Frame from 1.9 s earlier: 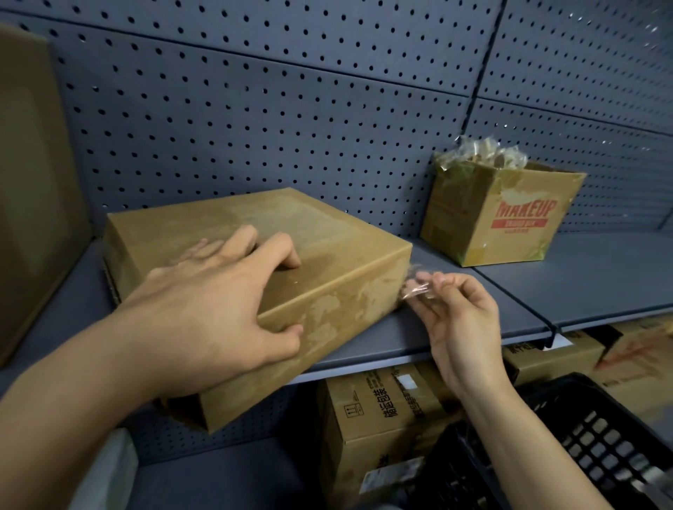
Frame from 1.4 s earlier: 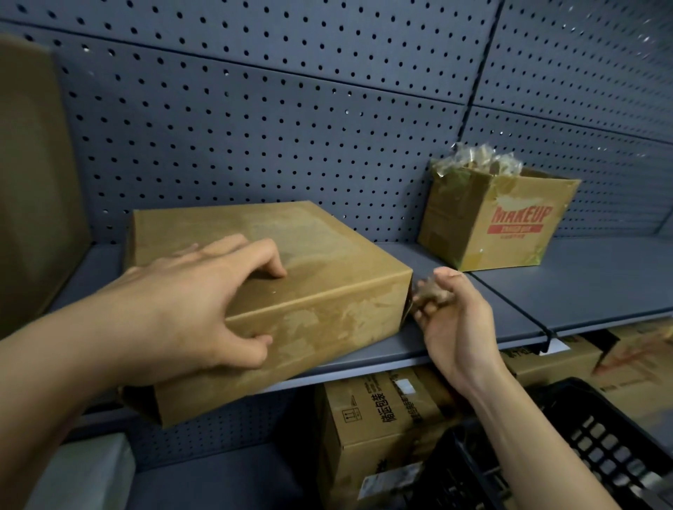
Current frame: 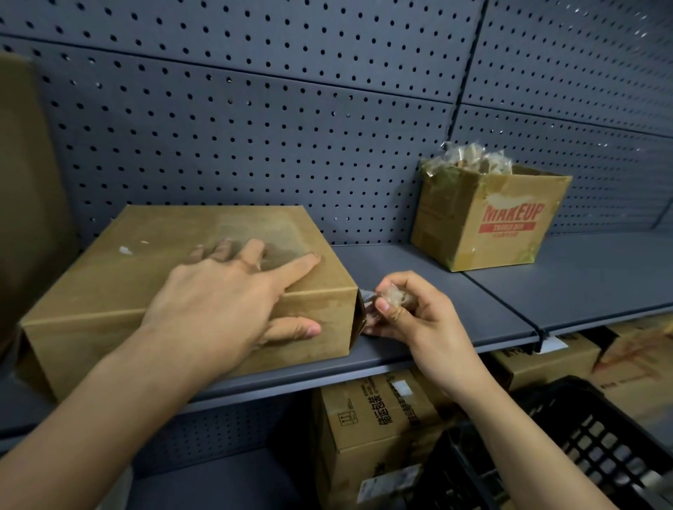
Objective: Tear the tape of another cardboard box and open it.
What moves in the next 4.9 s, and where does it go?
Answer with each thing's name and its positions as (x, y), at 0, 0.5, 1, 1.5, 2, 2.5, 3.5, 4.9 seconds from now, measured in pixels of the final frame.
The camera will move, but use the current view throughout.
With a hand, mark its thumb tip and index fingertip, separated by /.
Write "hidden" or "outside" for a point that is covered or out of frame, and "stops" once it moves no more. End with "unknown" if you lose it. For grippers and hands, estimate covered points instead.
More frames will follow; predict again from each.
shallow plain brown cardboard box: (195, 279) (197, 281) (201, 282) (194, 284) (194, 292) (195, 294) (211, 299) (236, 287)
crumpled wad of clear tape: (391, 300) (395, 282) (382, 290) (369, 298) (375, 268) (371, 296) (380, 281) (377, 293)
left hand: (331, 328)/(327, 239) (326, 340)/(332, 244) (325, 344)/(334, 248) (327, 349)/(332, 251) (310, 372)/(332, 270) (315, 375)/(331, 269) (293, 399)/(323, 287) (349, 320)/(336, 258)
right hand: (378, 301)/(375, 299) (386, 277)/(383, 273) (386, 295)/(361, 275) (355, 304)/(353, 305) (379, 265)/(373, 269) (363, 281)/(342, 270) (394, 261)/(387, 268) (369, 294)/(376, 257)

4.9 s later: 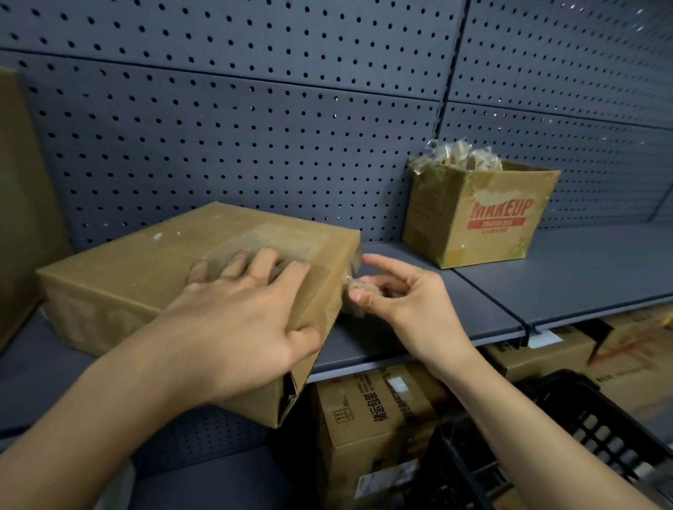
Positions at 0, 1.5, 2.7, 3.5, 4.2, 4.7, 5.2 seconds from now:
shallow plain brown cardboard box: (216, 289) (213, 295) (201, 295) (192, 290) (182, 294) (174, 291) (171, 289)
crumpled wad of clear tape: (361, 291) (371, 295) (381, 301) (368, 304) (371, 294) (369, 271) (372, 279)
left hand: (326, 319)/(317, 258) (295, 353)/(296, 275) (261, 353)/(263, 278) (283, 376)/(300, 257) (265, 383)/(293, 260) (261, 381)/(289, 261) (255, 381)/(284, 261)
right hand: (353, 293)/(360, 256) (351, 305)/(346, 289) (383, 260)/(383, 276) (358, 325)/(351, 290) (339, 291)/(362, 285) (341, 263)/(355, 248) (383, 269)/(370, 242)

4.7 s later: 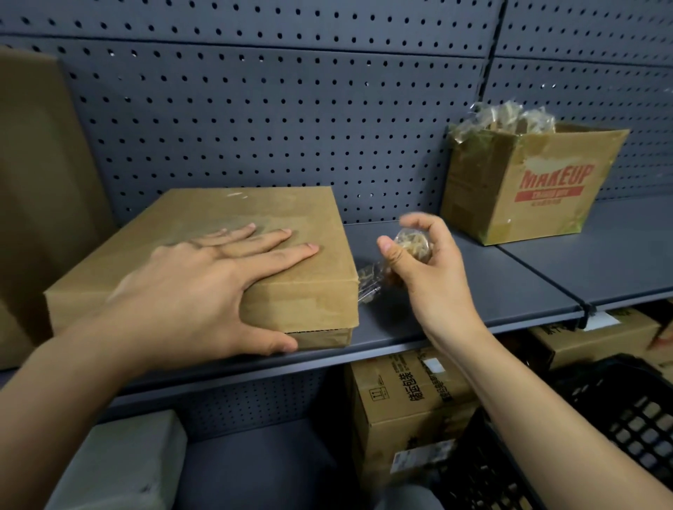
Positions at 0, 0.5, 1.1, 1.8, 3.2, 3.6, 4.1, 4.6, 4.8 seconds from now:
shallow plain brown cardboard box: (216, 268) (212, 266) (236, 240) (264, 239) (245, 265) (245, 262) (227, 264) (234, 266) (238, 269)
crumpled wad of clear tape: (410, 247) (412, 256) (486, 116) (484, 123) (492, 116) stops
left hand: (304, 359)/(328, 236) (299, 358)/(323, 237) (353, 316)/(359, 217) (354, 294)/(359, 224) (267, 348)/(242, 229) (208, 318)/(171, 203) (153, 285)/(118, 227) (172, 309)/(72, 202) (158, 322)/(104, 210)
right hand: (379, 239)/(394, 223) (423, 246)/(409, 217) (493, 107)/(505, 95) (485, 113)/(496, 116) (324, 328)/(315, 245) (324, 303)/(330, 253) (331, 247)/(345, 260) (303, 289)/(356, 225) (329, 286)/(365, 218)

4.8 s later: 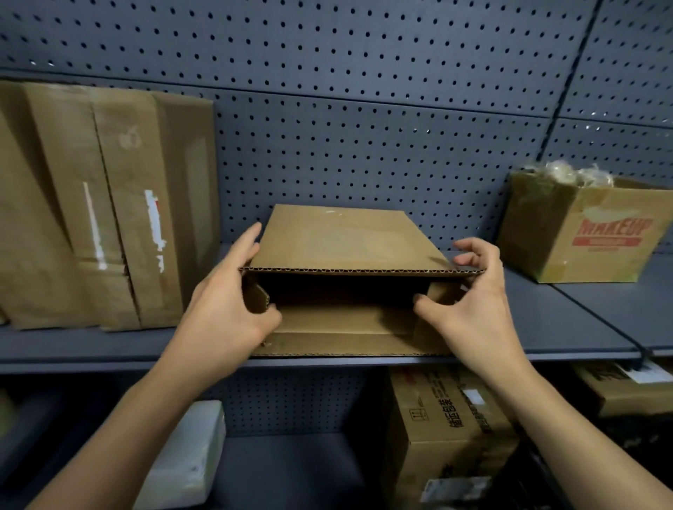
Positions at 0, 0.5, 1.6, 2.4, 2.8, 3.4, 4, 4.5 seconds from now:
shallow plain brown cardboard box: (343, 273) (346, 272) (358, 268) (375, 189) (374, 189) (384, 238) (368, 276) (368, 276)
left hand: (275, 307)/(257, 218) (244, 312)/(274, 250) (284, 262)/(296, 252) (293, 229)/(275, 190) (250, 101)/(267, 127) (236, 192)/(260, 211) (271, 254)/(279, 245) (351, 342)/(333, 263)
right hand: (411, 297)/(450, 244) (468, 317)/(448, 268) (441, 247)/(427, 263) (466, 213)/(462, 194) (509, 93)/(475, 151) (502, 188)/(476, 224) (471, 244)/(457, 241) (431, 333)/(421, 275)

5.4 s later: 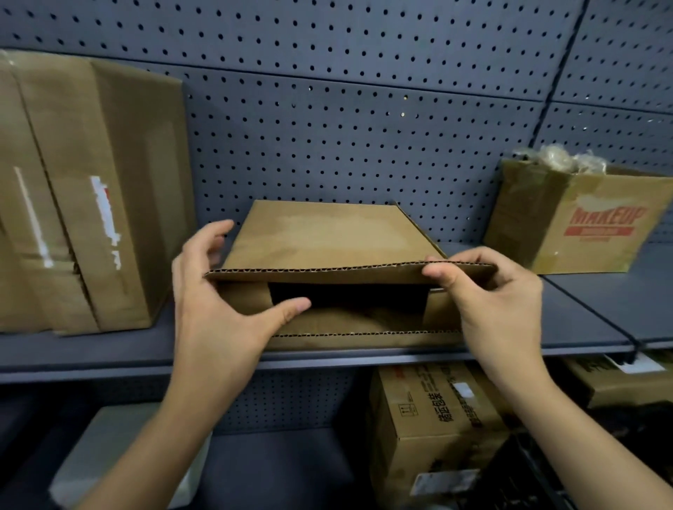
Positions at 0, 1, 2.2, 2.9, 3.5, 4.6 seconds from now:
shallow plain brown cardboard box: (339, 268) (371, 281) (378, 304) (373, 297) (440, 306) outside
left hand: (306, 301)/(241, 223) (283, 340)/(302, 241) (334, 326)/(337, 280) (320, 274)/(302, 249) (352, 262)/(316, 245) outside
right hand: (428, 264)/(438, 265) (490, 329)/(467, 282) (434, 284)/(420, 262) (416, 281)/(430, 252) (498, 283)/(535, 237) outside

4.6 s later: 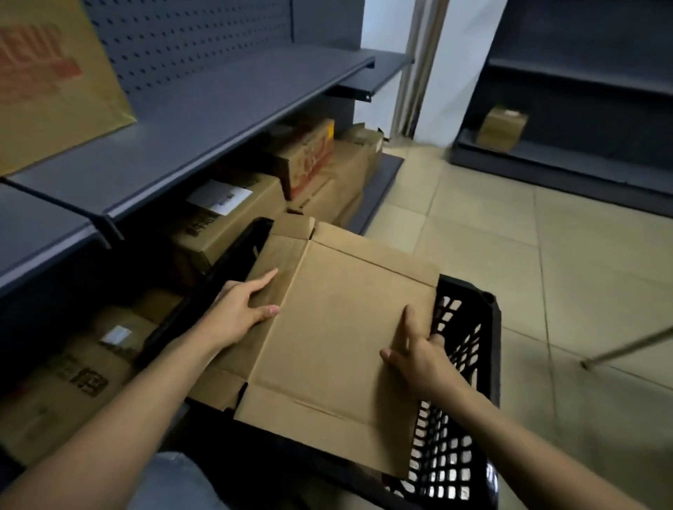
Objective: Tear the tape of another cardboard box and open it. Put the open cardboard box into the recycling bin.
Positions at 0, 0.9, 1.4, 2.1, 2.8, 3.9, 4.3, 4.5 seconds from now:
shallow plain brown cardboard box: (328, 336) (321, 383) (326, 389) (324, 390) (299, 424) hidden hidden hidden
left hand: (278, 306)/(275, 266) (285, 352)/(290, 315) (285, 360)/(305, 324) (280, 372)/(308, 344) (170, 302)/(173, 275) unknown
right hand: (384, 348)/(413, 303) (368, 395)/(379, 356) (365, 390)/(362, 352) (353, 403)/(354, 363) (222, 289)/(233, 280) unknown

